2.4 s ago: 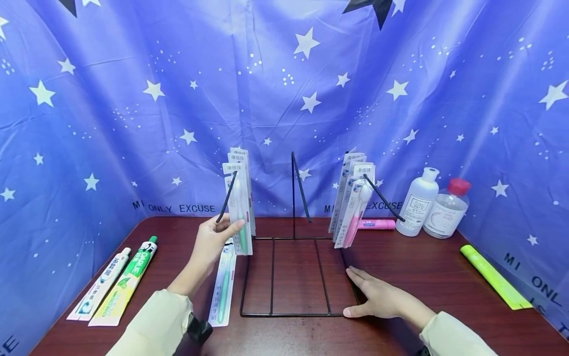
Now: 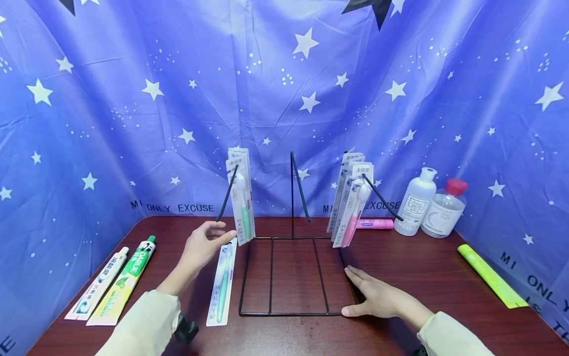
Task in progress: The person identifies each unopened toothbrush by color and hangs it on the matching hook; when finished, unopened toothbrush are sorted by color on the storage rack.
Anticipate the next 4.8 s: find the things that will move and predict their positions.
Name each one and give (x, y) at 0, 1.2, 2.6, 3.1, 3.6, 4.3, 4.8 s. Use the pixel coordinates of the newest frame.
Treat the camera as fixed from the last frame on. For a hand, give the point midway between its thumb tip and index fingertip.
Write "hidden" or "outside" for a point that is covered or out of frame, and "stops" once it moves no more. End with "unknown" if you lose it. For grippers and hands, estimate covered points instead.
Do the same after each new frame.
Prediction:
packaged green toothbrush: (222, 281) (222, 280) (206, 278) (194, 276) (192, 278) (224, 279) (228, 270)
left hand: (233, 230) (224, 276) (211, 274) (197, 277) (194, 290) (226, 287) (228, 276)

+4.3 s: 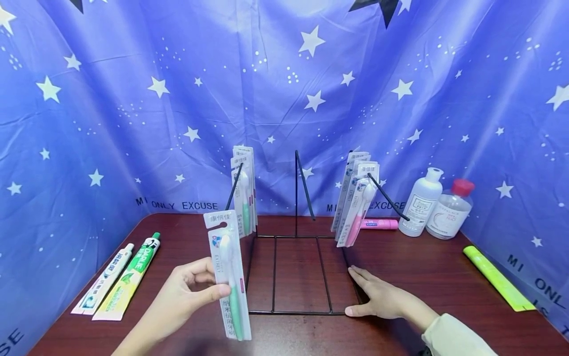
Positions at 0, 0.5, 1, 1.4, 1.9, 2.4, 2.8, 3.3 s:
packaged green toothbrush: (229, 277) (232, 268) (238, 228) (243, 210) (245, 204) stops
left hand: (230, 285) (232, 274) (241, 236) (244, 215) (245, 208) (241, 210) (237, 216) (229, 226)

